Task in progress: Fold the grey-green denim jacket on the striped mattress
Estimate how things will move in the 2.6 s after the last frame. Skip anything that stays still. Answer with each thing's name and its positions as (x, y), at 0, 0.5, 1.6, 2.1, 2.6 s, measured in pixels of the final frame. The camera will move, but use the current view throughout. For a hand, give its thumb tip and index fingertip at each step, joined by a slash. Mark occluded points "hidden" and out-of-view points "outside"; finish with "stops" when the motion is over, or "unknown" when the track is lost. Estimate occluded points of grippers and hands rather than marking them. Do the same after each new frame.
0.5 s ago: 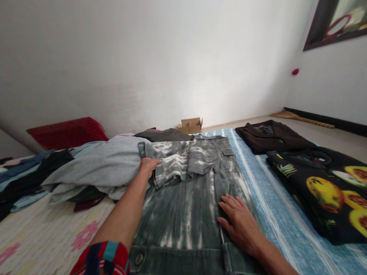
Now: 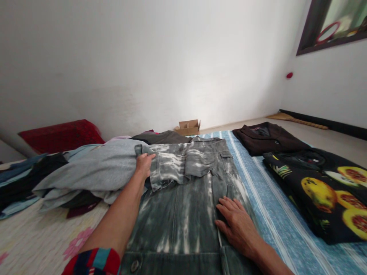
grey-green denim jacket: (188, 197) (186, 194) hidden hidden (186, 180)
left hand: (156, 154)/(153, 156) (146, 132)/(143, 132) unknown
right hand: (218, 221)/(214, 209) (218, 221)/(214, 208) (200, 173)/(198, 169) (196, 174)/(196, 164) (194, 171)/(199, 164)

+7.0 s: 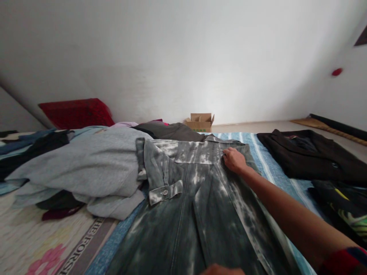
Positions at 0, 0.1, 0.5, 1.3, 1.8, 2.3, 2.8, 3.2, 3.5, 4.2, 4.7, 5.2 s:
grey-green denim jacket: (201, 197) (199, 195) (197, 194) (195, 204) (196, 215) (198, 220) (194, 217) stops
right hand: (225, 156)/(223, 155) (221, 157)/(221, 158) (219, 161)/(220, 158) (220, 194)/(222, 182) outside/(232, 230) outside/(231, 254) outside/(230, 259) outside outside outside outside outside

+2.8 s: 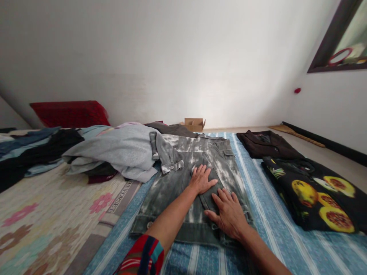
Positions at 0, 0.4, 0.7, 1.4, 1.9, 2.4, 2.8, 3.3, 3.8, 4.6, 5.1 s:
left hand: (216, 180)/(210, 170) (213, 178)/(212, 174) (217, 182)/(219, 179) (228, 239)/(223, 240) (226, 227)/(223, 227) (217, 213)/(220, 208) (210, 211)/(216, 206) (208, 210)/(213, 202) (209, 211)/(213, 207) (211, 218)/(214, 217) (230, 232)/(230, 228)
right hand: (207, 210)/(212, 196) (248, 217)/(247, 209) (253, 238)/(254, 219) (251, 246)/(250, 223) (258, 242)/(248, 219) (259, 242)/(248, 219) (258, 240)/(250, 219) (253, 232)/(242, 211) (257, 236)/(245, 213) (261, 245)/(247, 215) (246, 239)/(242, 213)

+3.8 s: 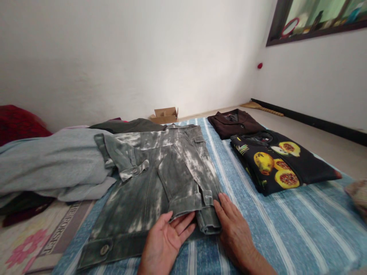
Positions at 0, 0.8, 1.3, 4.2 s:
grey-green denim jacket: (157, 180) (157, 181) (159, 172) (159, 172)
left hand: (176, 214)/(180, 208) (178, 221)/(181, 220) (193, 235)/(193, 230) (158, 179)/(163, 171)
right hand: (227, 221)/(214, 202) (231, 227)/(216, 204) (213, 231)/(207, 207) (167, 198)/(171, 182)

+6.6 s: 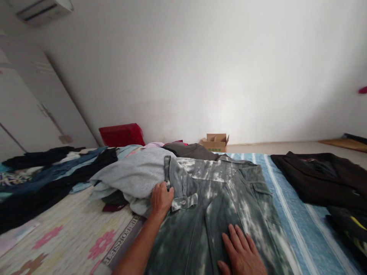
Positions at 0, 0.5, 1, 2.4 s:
grey-green denim jacket: (215, 209) (215, 210) (214, 212) (216, 229)
left hand: (171, 188)/(168, 186) (173, 183)/(169, 181) (175, 183)/(177, 184) (153, 253)/(150, 243)
right hand: (221, 263)/(220, 237) (222, 261)/(221, 237) (221, 263)/(222, 237) (241, 234)/(238, 232)

